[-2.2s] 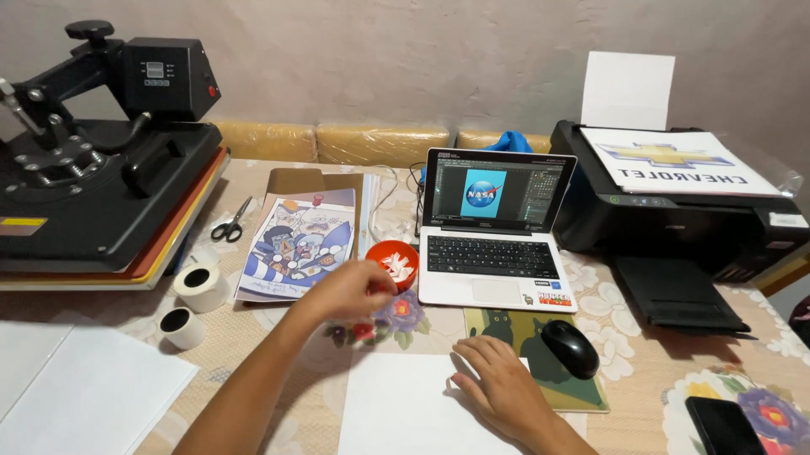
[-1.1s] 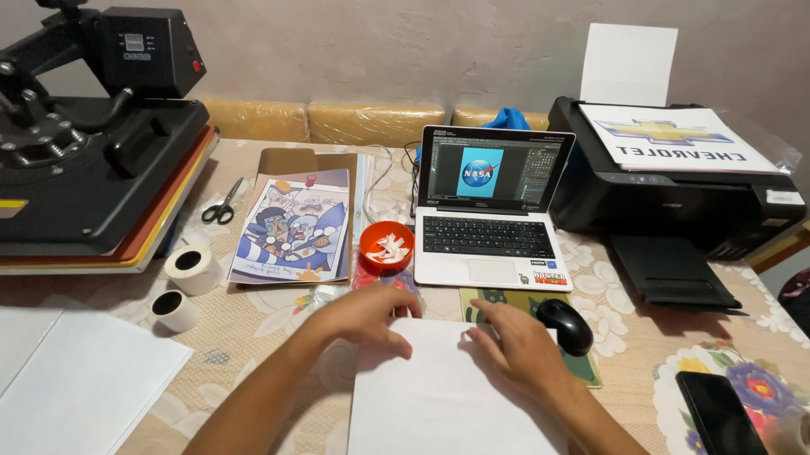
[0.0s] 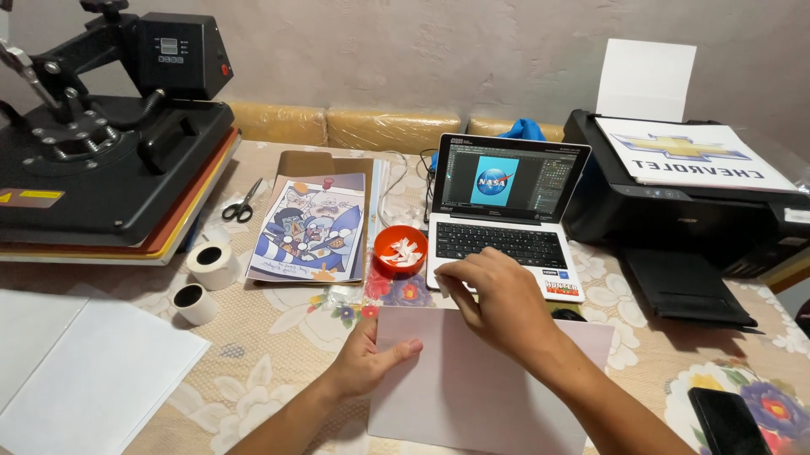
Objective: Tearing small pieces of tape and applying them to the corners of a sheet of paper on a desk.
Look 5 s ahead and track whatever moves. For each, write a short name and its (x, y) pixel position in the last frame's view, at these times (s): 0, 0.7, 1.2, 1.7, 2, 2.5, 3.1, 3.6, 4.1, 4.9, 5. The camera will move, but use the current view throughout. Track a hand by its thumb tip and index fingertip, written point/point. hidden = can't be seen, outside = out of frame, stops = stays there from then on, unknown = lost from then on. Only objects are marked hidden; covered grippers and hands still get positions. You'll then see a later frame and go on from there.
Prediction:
white sheet of paper: (481, 385) (479, 385) (476, 385) (473, 382) (473, 378) (472, 384) (461, 372) (435, 373) stops
small piece of tape: (440, 283) (430, 300) (426, 305) hidden hidden hidden hidden hidden hidden hidden hidden
small piece of tape: hidden hidden hidden hidden hidden hidden hidden (397, 256) (416, 264) (470, 286) (473, 287)
left hand: (419, 344)/(426, 333) (419, 342)/(421, 319) (420, 344)/(426, 332) (412, 347)/(417, 317) (410, 345)/(414, 314) (413, 324)/(412, 304) (405, 317)/(395, 305) (380, 318)/(356, 295) (371, 317)/(355, 294) (461, 279)/(461, 280) (464, 278)/(462, 280)
right hand: (444, 280)/(441, 278) (436, 301)/(432, 303) (439, 315)/(425, 299) (425, 336)/(418, 305) (426, 355)/(419, 323) (422, 313)/(406, 288) (432, 232)/(432, 205) (402, 260)/(400, 253) (403, 243)/(404, 246) (480, 293)/(479, 299) (484, 295)/(481, 297)

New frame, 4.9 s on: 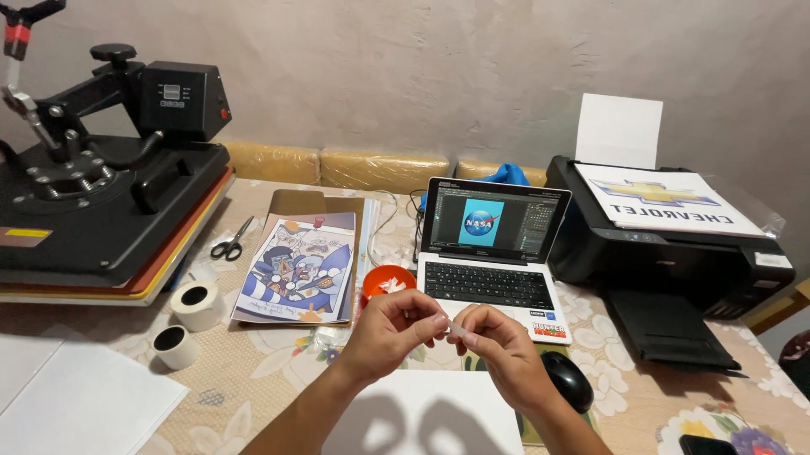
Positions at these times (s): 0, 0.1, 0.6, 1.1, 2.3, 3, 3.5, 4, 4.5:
small piece of tape: (454, 329) (457, 330) (461, 341) (458, 344) (553, 316) hidden hidden hidden hidden
left hand: (445, 321)/(445, 322) (449, 320)/(446, 322) (451, 328)/(449, 328) (456, 331)/(448, 329) (424, 307)/(403, 290) (373, 237)/(367, 236) (431, 411)/(423, 365) (420, 397)/(422, 362) (418, 385)/(422, 361)
right hand: (464, 336)/(464, 341) (468, 337)/(465, 339) (474, 352)/(466, 358) (474, 362)/(465, 350) (574, 313)/(563, 311) (465, 388)/(465, 365) (453, 395)/(455, 360) (453, 395)/(455, 360) (465, 342)/(466, 319)

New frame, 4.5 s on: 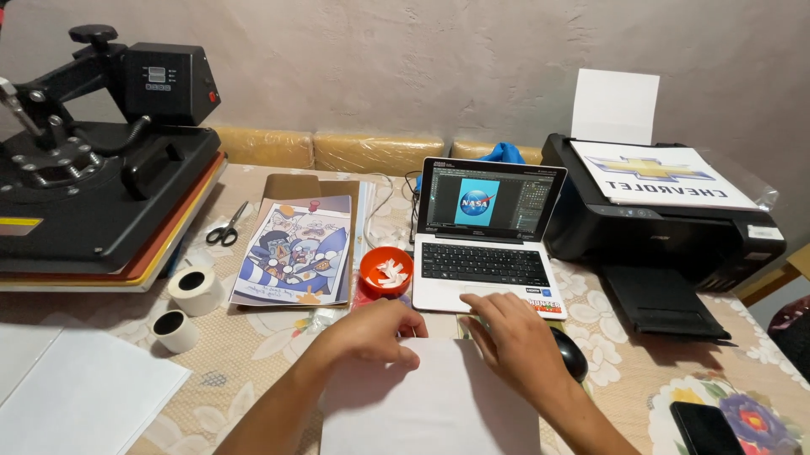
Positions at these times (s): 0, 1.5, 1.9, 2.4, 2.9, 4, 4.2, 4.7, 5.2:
white sheet of paper: (428, 404) (394, 418) (390, 419) (379, 421) (370, 422) (361, 424) (364, 420) (343, 426) (355, 411)
left hand: (417, 365)/(421, 342) (436, 358)/(431, 351) (437, 360)/(433, 353) (438, 360)/(431, 353) (439, 361)/(432, 357) (404, 371)/(411, 349) (396, 364)/(404, 341) (390, 359)/(394, 337) (374, 346)/(383, 319)
right hand: (463, 321)/(464, 300) (455, 343)/(444, 337) (457, 359)/(451, 350) (475, 350)/(447, 345) (448, 335)/(438, 329) (453, 373)/(452, 341) (448, 371)/(450, 335) (452, 359)/(447, 336) (477, 354)/(478, 332)

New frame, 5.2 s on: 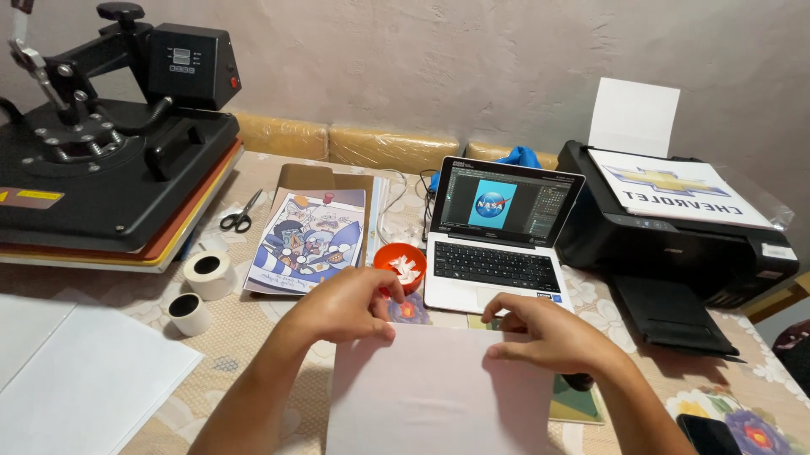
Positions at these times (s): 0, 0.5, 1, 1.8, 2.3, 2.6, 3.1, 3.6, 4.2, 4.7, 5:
white sheet of paper: (440, 394) (485, 364) (438, 391) (476, 374) stops
small piece of tape: hidden hidden hidden (415, 264) (476, 309) (486, 319) (494, 329) (493, 319) (497, 317) (535, 316) (498, 347)
left hand: (388, 340)/(398, 313) (370, 332)/(390, 301) (374, 303)/(375, 297) (421, 259)/(416, 260) (475, 314)/(471, 317) (483, 323)/(482, 324) (490, 329)/(490, 334) (484, 324)/(487, 324) (487, 327)/(495, 328) (404, 217)/(405, 218) (397, 220)/(399, 220)
right hand: (489, 354)/(492, 332) (530, 341)/(526, 325) (482, 364)/(484, 349) (478, 356)/(485, 343) (483, 306)/(481, 285) (502, 317)/(497, 308) (508, 333)/(504, 326) (497, 338)/(496, 322) (518, 328)/(503, 322) (549, 319)/(527, 312) (510, 342)/(493, 346)

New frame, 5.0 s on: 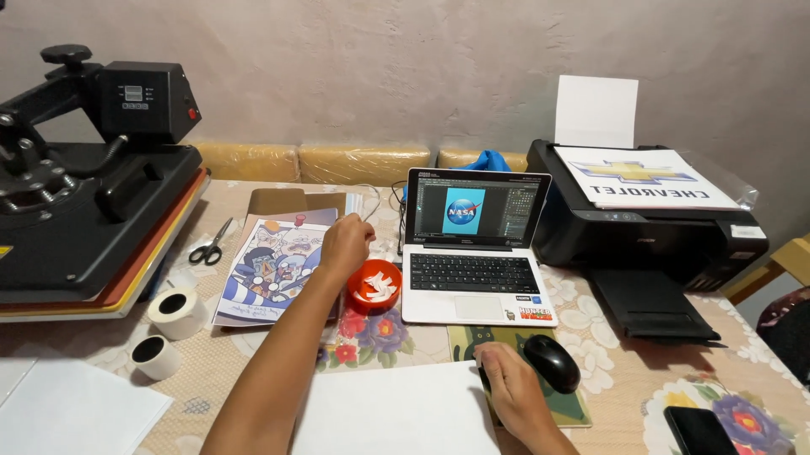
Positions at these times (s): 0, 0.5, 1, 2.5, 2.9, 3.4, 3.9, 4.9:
white sheet of paper: (395, 411) (424, 433) (437, 426) (424, 447) (428, 454) outside outside outside
small piece of tape: (478, 359) (491, 352) (488, 356) (465, 361) (463, 361) (462, 367) hidden hidden
left hand: (369, 237)/(371, 237) (448, 390)/(424, 365) (448, 408)/(437, 360) (459, 395)/(446, 365) (461, 396)/(447, 368) (462, 397)/(446, 366) (462, 401)/(444, 367) (408, 388)/(408, 358)
right hand: (488, 353)/(474, 358) (505, 340)/(475, 353) (502, 343)/(472, 354) (471, 351)/(465, 364) (466, 355)/(461, 362) (465, 377)/(460, 365) (465, 371)/(467, 374) (470, 373)/(472, 375)

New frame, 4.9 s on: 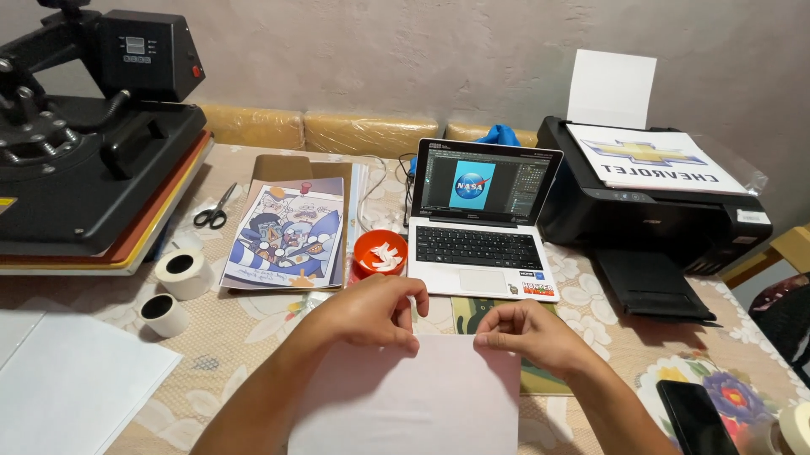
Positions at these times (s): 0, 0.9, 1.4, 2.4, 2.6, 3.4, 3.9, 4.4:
white sheet of paper: (408, 398) (407, 303) (421, 290) (424, 260) (430, 250) (445, 272) (469, 318) (484, 325)
left hand: (415, 353)/(417, 324) (362, 253)/(360, 234) (358, 257)/(355, 244) (351, 259)/(346, 245) (352, 264)/(348, 250) (357, 270)/(356, 260) (349, 312)/(352, 308) (307, 306)/(307, 274)
right hand: (475, 342)/(476, 343) (511, 332)/(506, 310) (510, 284)/(506, 269) (499, 294)/(504, 273) (505, 294)/(511, 271) (551, 293)/(565, 287) (574, 329)/(581, 342) (587, 328)/(590, 330)

